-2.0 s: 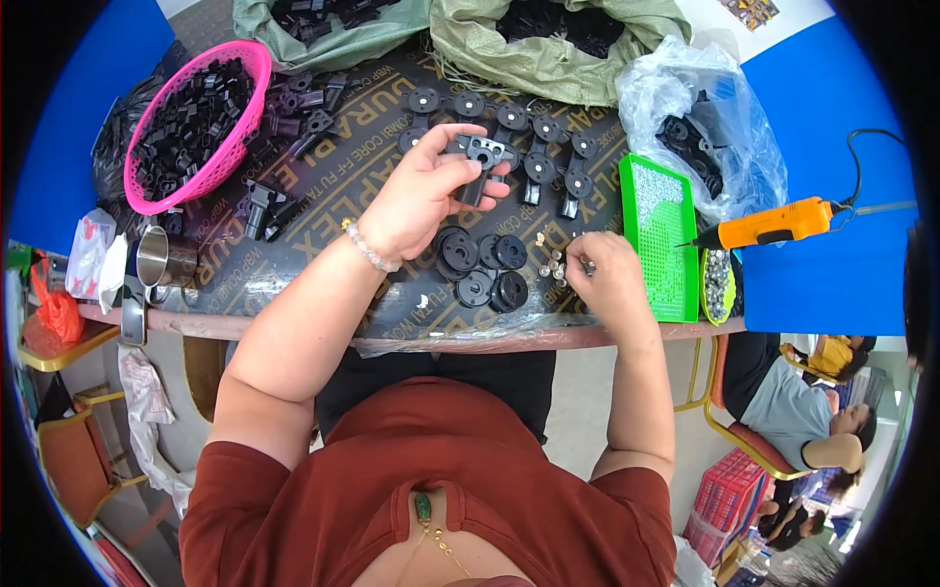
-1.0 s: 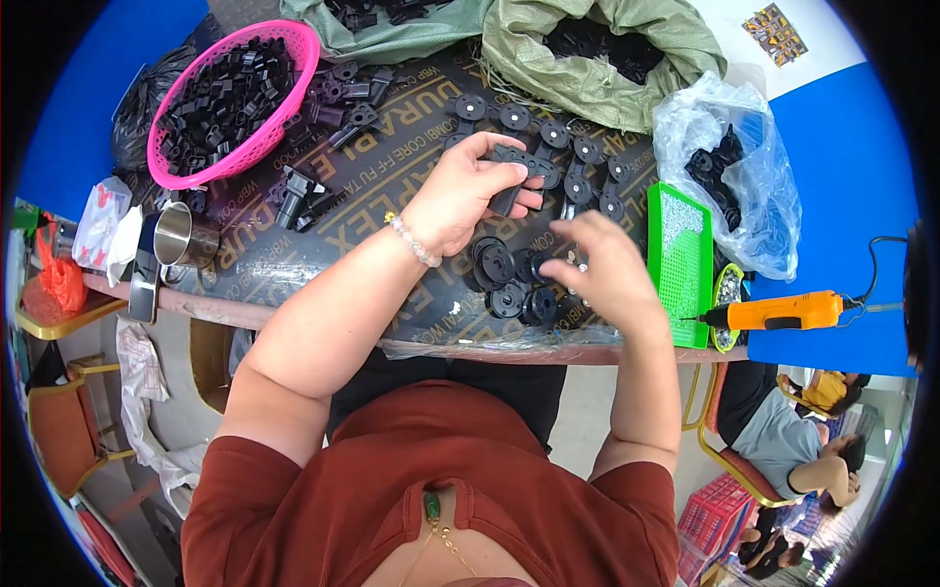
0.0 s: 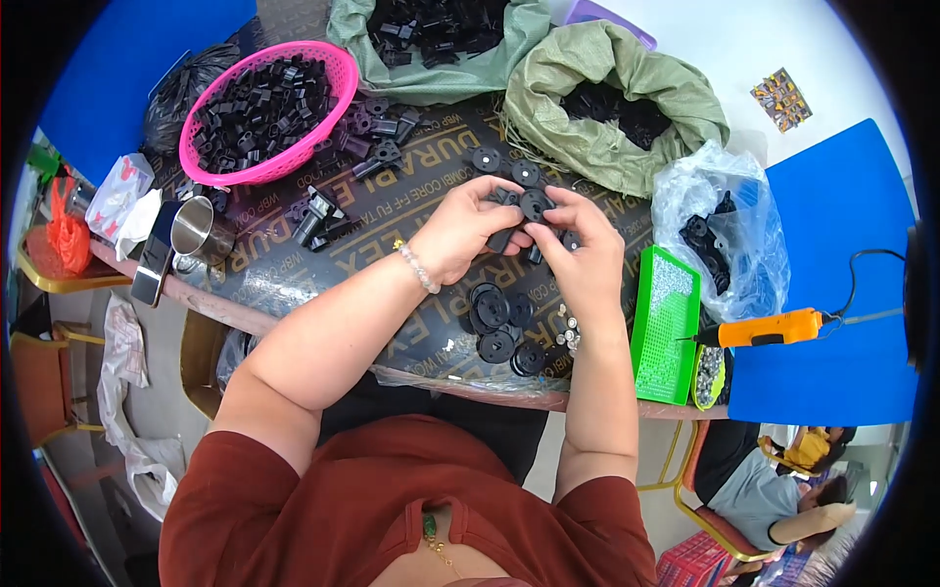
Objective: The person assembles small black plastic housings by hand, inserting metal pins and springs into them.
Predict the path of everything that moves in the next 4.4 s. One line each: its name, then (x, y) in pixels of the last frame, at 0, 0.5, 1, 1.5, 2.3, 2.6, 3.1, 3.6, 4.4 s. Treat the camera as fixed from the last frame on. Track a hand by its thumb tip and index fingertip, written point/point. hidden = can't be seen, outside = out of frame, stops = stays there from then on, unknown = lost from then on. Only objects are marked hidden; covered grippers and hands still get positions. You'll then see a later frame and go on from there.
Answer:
black plastic housing: (505, 223) (507, 223) (509, 241) (503, 233) (438, 188) stops
black plastic housing: hidden hidden hidden hidden hidden (434, 125) (530, 225) (534, 234) (516, 229)
black plastic disc: (536, 204) (539, 210) (526, 220) (522, 214) (446, 171) stops
small metal pin: hidden hidden hidden hidden hidden hidden (565, 314) (550, 246) hidden
left hand: (519, 208)/(520, 193) (510, 197)/(524, 193) (510, 196)/(528, 203) (510, 190)/(528, 197) (393, 151)/(398, 139) (443, 148)/(439, 107) (539, 241)/(531, 205) (527, 252)/(540, 211) (526, 218)/(533, 203)
right hand: (534, 228)/(552, 215) (527, 234)/(550, 183) (512, 246)/(526, 197) (518, 238)/(521, 188) (448, 189)/(444, 150) (554, 239)/(559, 228) (577, 325)/(577, 319) (561, 250)/(565, 247) (524, 335)/(522, 292)

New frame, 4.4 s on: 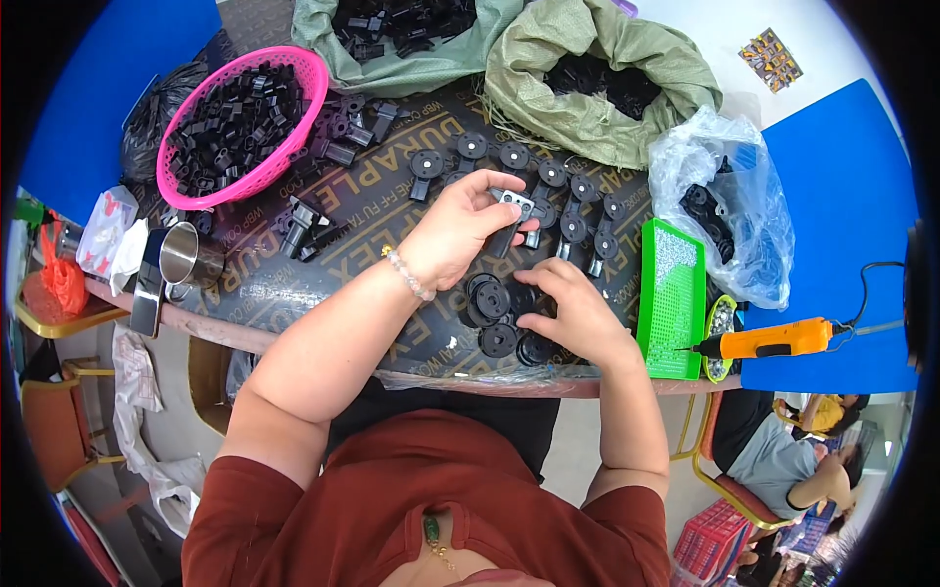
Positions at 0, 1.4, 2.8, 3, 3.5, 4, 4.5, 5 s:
black plastic housing: (508, 217) (483, 141) (432, 136) stops
black plastic housing: hidden hidden (480, 170) (489, 189) (519, 205) (520, 212) (491, 194) (506, 237)
black plastic disc: (524, 298) (498, 121) (437, 120) stops
black plastic disc: hidden hidden hidden hidden hidden (491, 293) (497, 295) (532, 215)
small metal pin: hidden hidden hidden (573, 308) (547, 213) (528, 211) hidden hidden
left hand: (517, 205)/(524, 188) (417, 131)/(424, 102) (463, 139)/(482, 159) (481, 151)/(486, 172) (519, 217)/(525, 190) (520, 227)/(528, 190) (497, 179)/(499, 168) (500, 187)/(526, 192)
right hand: (527, 323)/(521, 280) (497, 148)/(493, 100) (569, 333)/(570, 323) (577, 321)/(579, 316) (557, 216)/(556, 212) (543, 201)/(546, 195) (492, 314)/(504, 271) (512, 228)/(546, 202)

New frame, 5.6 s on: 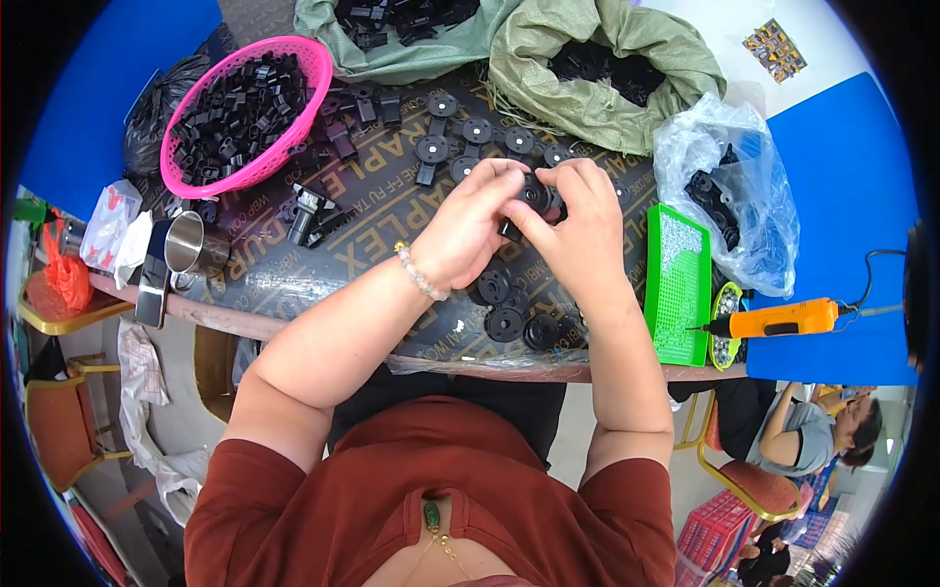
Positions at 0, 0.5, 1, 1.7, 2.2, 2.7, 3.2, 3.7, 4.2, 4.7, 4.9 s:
black plastic housing: (515, 222) (502, 209) (397, 153) (387, 163) stops
black plastic housing: hidden hidden hidden hidden (525, 152) (567, 249) (569, 252) (569, 253) (501, 150) (525, 190) (531, 200)
black plastic disc: (535, 195) (516, 181) (408, 134) (390, 145) stops
left hand: (509, 171)/(527, 173) (492, 154)/(518, 156) (546, 245)/(564, 188) (525, 200)/(537, 151) (523, 164)/(513, 122) (564, 269)/(586, 215) (567, 271)/(585, 213) (565, 268)/(587, 210) (521, 171)/(495, 130) (522, 184)/(523, 155) (530, 196)/(532, 168)
right hand: (507, 210)/(544, 180) (508, 205)/(527, 161) (401, 150)/(406, 114) (402, 106)/(415, 93) (538, 176)/(541, 165) (451, 117)/(461, 82) (454, 116)/(456, 90) (449, 121)/(453, 94) (587, 208)/(590, 194) (581, 307)/(585, 298) (583, 309)/(587, 305)

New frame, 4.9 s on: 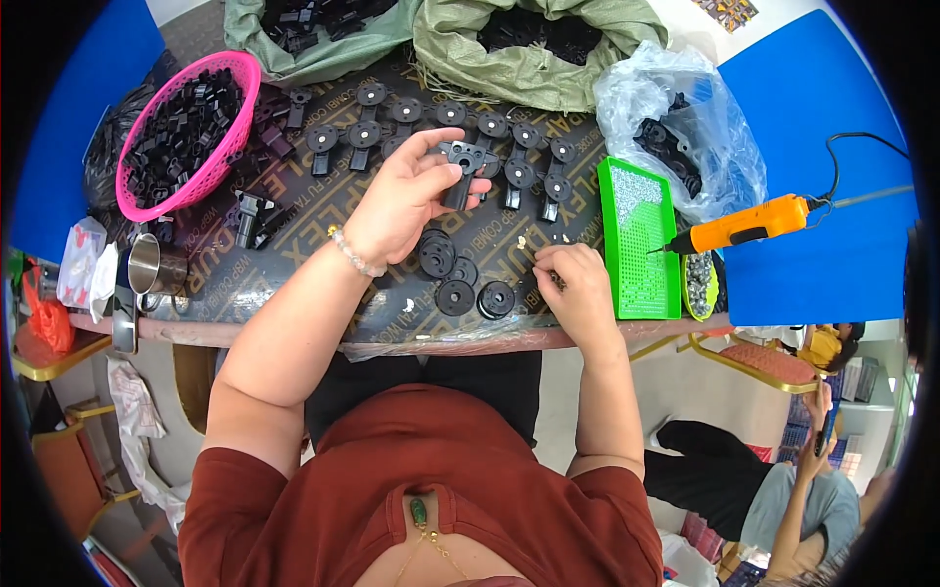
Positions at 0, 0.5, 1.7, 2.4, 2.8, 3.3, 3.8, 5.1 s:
black plastic housing: (463, 167) (483, 191) (473, 192) (474, 189) (479, 201) (592, 181) (581, 189) hidden
black plastic housing: (297, 107) (297, 107) (297, 107) (297, 107) (297, 107) (297, 107) (297, 107) (497, 158)
black plastic disc: hidden hidden (534, 250) (496, 172) (489, 177) (605, 173) (585, 179) hidden
small metal pin: hidden (548, 257) (475, 186) hidden hidden hidden hidden hidden
left hand: (459, 163)/(462, 136) (481, 195)/(488, 161) (466, 176)/(475, 161) (466, 167)/(473, 148) (473, 186)/(481, 157) (463, 170)/(466, 133) (453, 163)/(460, 134) (470, 174)/(469, 118)
right hand: (539, 273)/(542, 268) (557, 265)/(562, 259) (517, 268)/(530, 227) (502, 196)/(500, 160) (486, 201)/(495, 155) (599, 190)/(606, 156) (587, 196)/(587, 164) (517, 176)/(523, 152)

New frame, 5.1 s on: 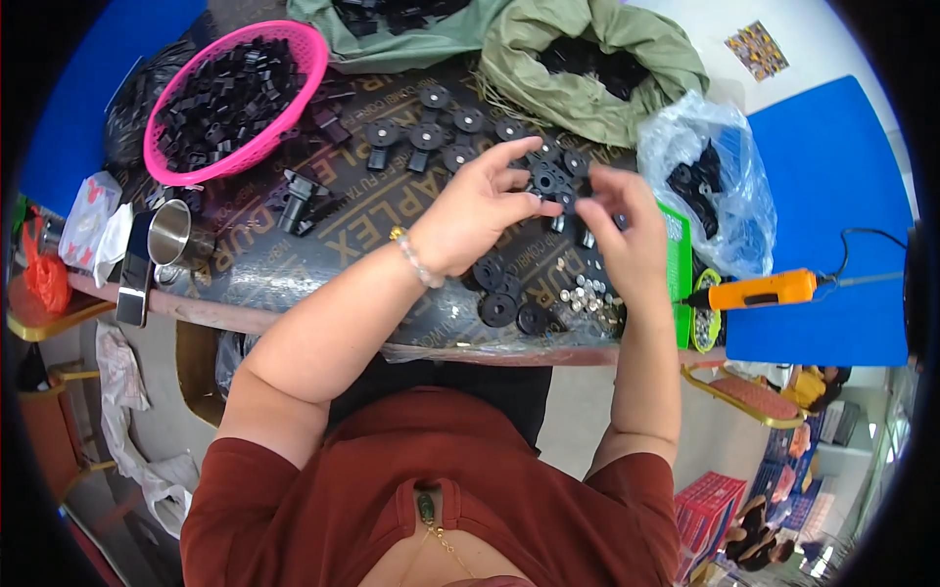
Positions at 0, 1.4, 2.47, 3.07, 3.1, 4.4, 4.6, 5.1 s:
black plastic housing: (551, 183) (533, 225) (517, 198) (520, 194) (520, 194) (512, 127) (417, 88) (410, 95)
black plastic disc: (533, 318) (533, 318) (544, 298) (556, 266) (556, 266) (527, 107) (427, 71) (364, 112)
small metal pin: hidden (544, 219) (526, 193) (526, 188) (526, 188) hidden hidden hidden
left hand: (540, 199)/(540, 144) (539, 228)/(547, 197) (524, 184)/(526, 170) (514, 174)/(526, 165) (515, 175)/(528, 166) (509, 173)/(508, 109) (523, 191)/(538, 137) (540, 207)/(561, 157)
right hand: (578, 208)/(586, 186) (573, 238)/(579, 222) (547, 312)/(554, 275) (551, 292)/(562, 252) (549, 292)/(561, 253) (515, 129)/(527, 85) (424, 89)/(428, 53) (365, 117)/(370, 90)

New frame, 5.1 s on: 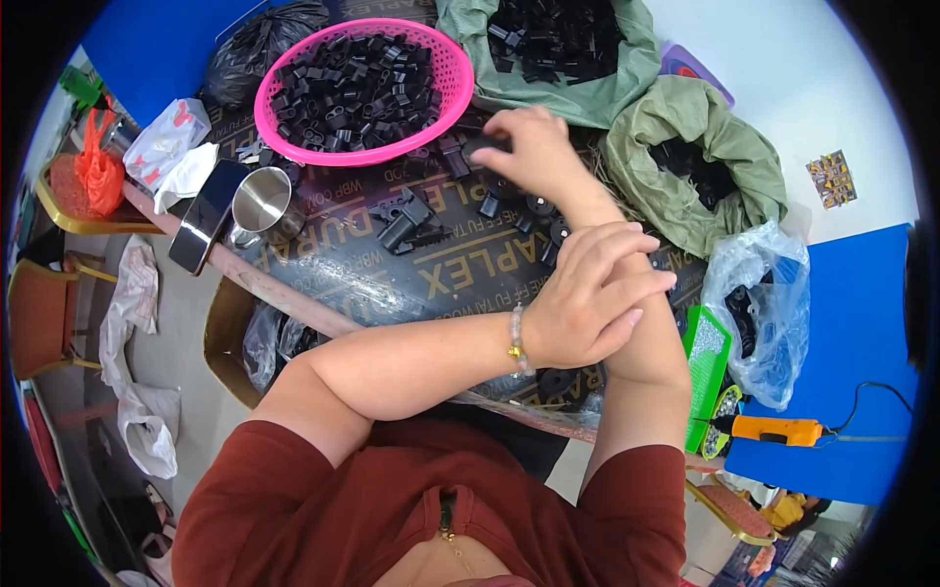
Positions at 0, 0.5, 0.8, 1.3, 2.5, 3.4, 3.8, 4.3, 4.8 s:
black plastic housing: (454, 158) (573, 175) (612, 238) (618, 289) (603, 280) (609, 287) (612, 290) (604, 310) (519, 273)
black plastic disc: (482, 150) (507, 146) (524, 145) stops
black plastic disc: hidden hidden hidden hidden (587, 352) (591, 364) (607, 367) (615, 287) (531, 249)
small metal pin: hidden hidden hidden (619, 352) hidden hidden (608, 279) hidden hidden
left hand: (629, 307)/(665, 273) (607, 232)/(555, 145) (626, 250)/(611, 207) (607, 295)/(623, 257) (611, 267)/(616, 255) unknown
right hand: (483, 156)/(494, 130) (584, 179)/(582, 169) (638, 325)/(642, 320) (626, 353)/(629, 351) (592, 358)/(600, 346) (581, 378)/(605, 350) (599, 381)/(618, 347) (607, 309)/(632, 276) (525, 262)/(537, 226)

